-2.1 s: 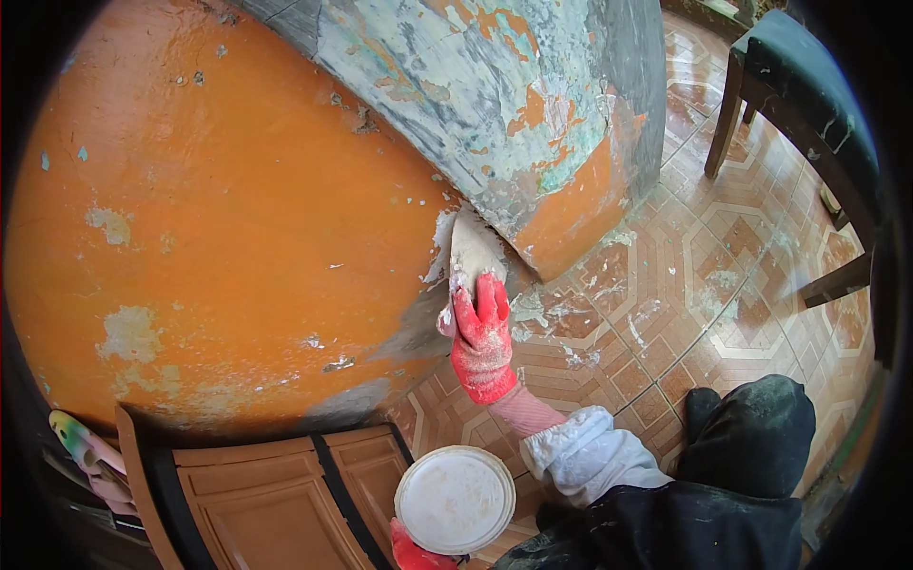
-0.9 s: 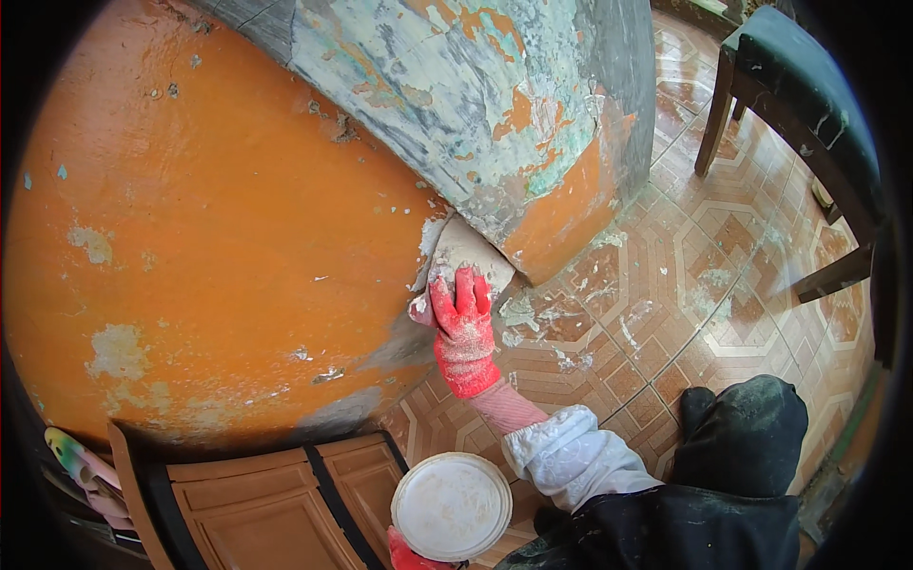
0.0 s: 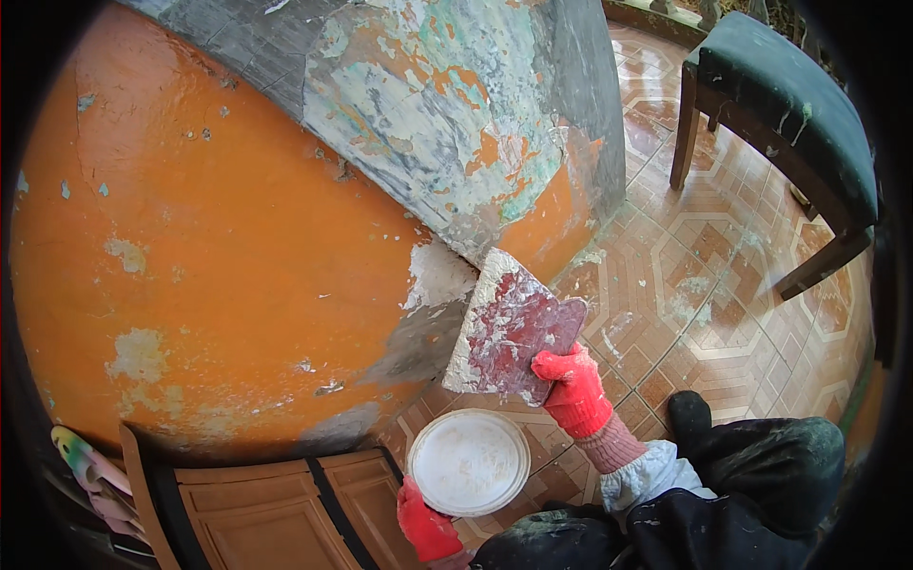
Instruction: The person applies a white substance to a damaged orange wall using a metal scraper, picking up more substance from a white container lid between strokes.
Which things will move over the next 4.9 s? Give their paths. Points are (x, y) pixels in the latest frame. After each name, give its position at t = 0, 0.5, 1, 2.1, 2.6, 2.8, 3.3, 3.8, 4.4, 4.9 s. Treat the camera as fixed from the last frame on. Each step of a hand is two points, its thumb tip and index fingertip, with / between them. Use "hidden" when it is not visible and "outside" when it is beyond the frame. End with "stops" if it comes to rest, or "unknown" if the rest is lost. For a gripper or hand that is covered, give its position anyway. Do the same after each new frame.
plaster-covered dark red scraper: (511, 328) (457, 293) (458, 307) (450, 325) (453, 298) (447, 327) (530, 330) (508, 369) (499, 398) (499, 418)
round white container lid: (468, 462) (454, 491) (451, 501) (454, 499) (452, 502) (451, 498) (455, 433) (432, 426) (423, 429) (408, 432)
left hand: (405, 487)/(414, 474) (409, 514)/(416, 511) (413, 539)/(409, 524) (403, 534)/(412, 520) (398, 530)/(412, 517) (401, 518)/(416, 517) (400, 468)/(412, 458) (391, 474)/(407, 468) (389, 494)/(397, 485) (383, 489)/(390, 482)
right hand: (536, 359)/(529, 327) (452, 338)/(442, 306) (451, 353)/(444, 323) (453, 364)/(438, 338) (438, 339)/(430, 309) (446, 365)/(427, 340) (557, 354)/(547, 329) (540, 396)/(524, 366) (538, 419)/(507, 405) (538, 443)/(510, 425)

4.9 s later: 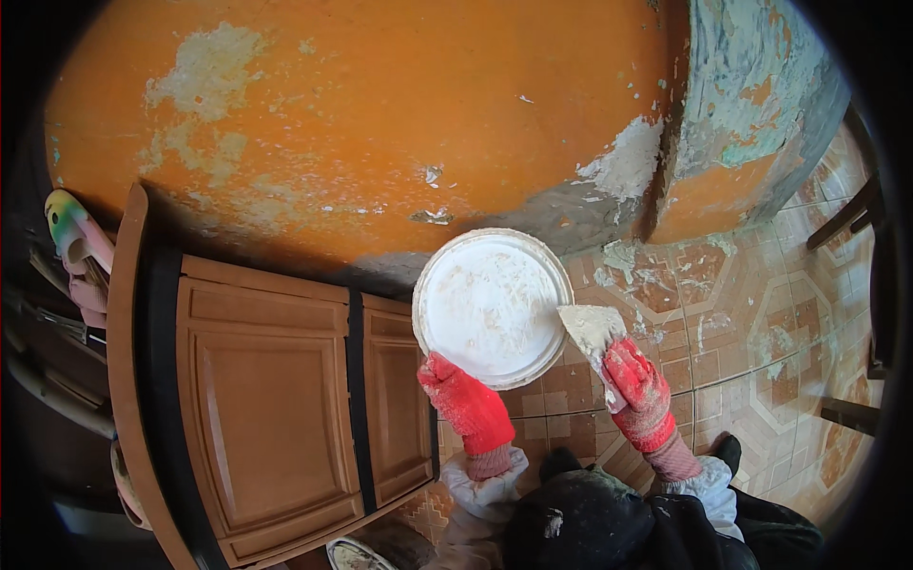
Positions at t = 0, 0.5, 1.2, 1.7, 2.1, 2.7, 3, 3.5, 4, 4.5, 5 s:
plaster-covered dark red scraper: (596, 342) (621, 308) (613, 327) (618, 324) (624, 344) (634, 258) (603, 227) (598, 228) (599, 220) (606, 248) (630, 204)
round white container lid: (494, 308) (535, 345) (529, 389) (543, 395) (564, 377) (561, 383) (530, 404) (528, 413) (528, 416) (524, 418) (519, 419)
left hand: (436, 359)/(443, 353) (451, 350)/(452, 340) (507, 329)/(519, 317) (541, 332)/(554, 322) (575, 340)/(582, 333) (534, 349)/(528, 348) (482, 382)/(480, 387) (477, 397)/(474, 399) (475, 399)/(474, 400) (470, 401)/(471, 402) (463, 407)/(464, 408)
right hand: (614, 389)/(608, 357) (634, 362)/(626, 325) (637, 381)/(621, 349) (647, 373)/(631, 344) (654, 370)/(629, 352) (657, 276)/(653, 258) (628, 246)/(626, 227) (618, 247)/(619, 229) (621, 238)/(621, 222) (631, 266)/(627, 257) (603, 253)/(630, 213)

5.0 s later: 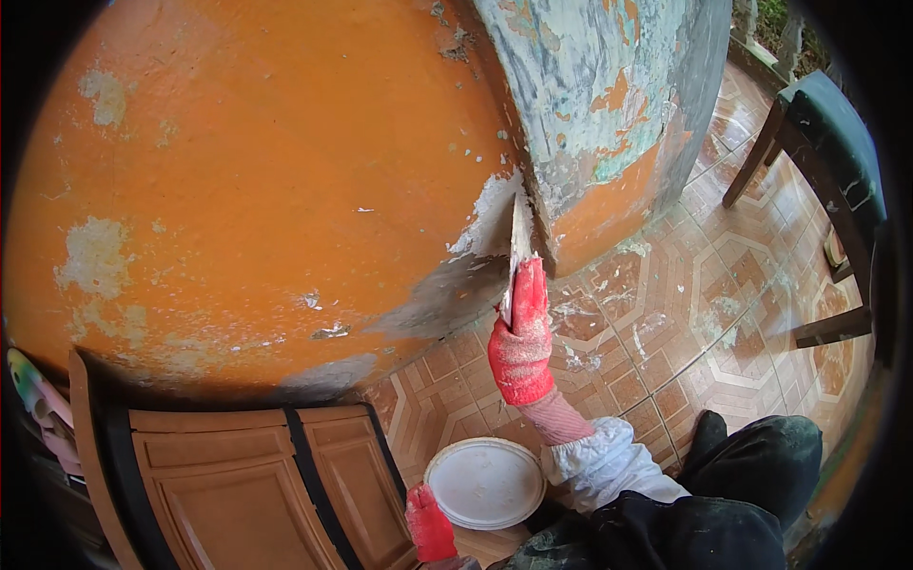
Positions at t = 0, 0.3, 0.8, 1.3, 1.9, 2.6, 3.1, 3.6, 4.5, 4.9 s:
plaster-covered dark red scraper: (518, 256) (491, 270) (504, 260) (525, 253) (432, 363) hidden hidden hidden hidden hidden
round white container lid: (484, 483) (481, 488) (472, 499) (469, 498) (429, 468) (776, 340) hidden hidden hidden hidden
left hand: (425, 489)/(428, 488) (421, 494)/(427, 494) (414, 502)/(421, 505) (411, 507)/(415, 507) (371, 499)/(373, 494) (539, 494)/(510, 404) unknown
right hand: (506, 312)/(519, 267) (472, 303)/(481, 267) (488, 306)/(496, 267) (503, 305)/(517, 260) (443, 396)/(423, 371) unknown

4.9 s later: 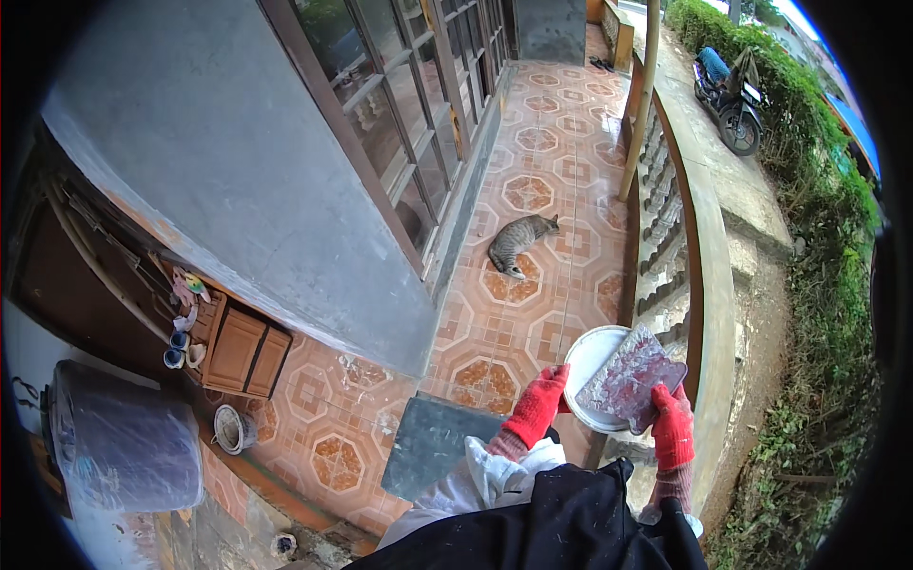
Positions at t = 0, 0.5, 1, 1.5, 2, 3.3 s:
plaster-covered dark red scraper: (632, 379) (650, 213) (585, 112) (549, 62) (571, 39) (492, 17)
round white container lid: (611, 378) (636, 210) (574, 123) (540, 61) (563, 39) (486, 20)
left hand: (565, 369)/(570, 375) (629, 212)/(611, 205) (569, 123)/(557, 128) (535, 59)/(528, 62) (554, 36)/(549, 39) (484, 19)/(484, 24)
right hand: (658, 390)/(660, 372) (668, 219)/(670, 212) (598, 103)/(593, 107) (656, 123)/(649, 130) (660, 92)/(662, 102) (497, 12)/(494, 14)

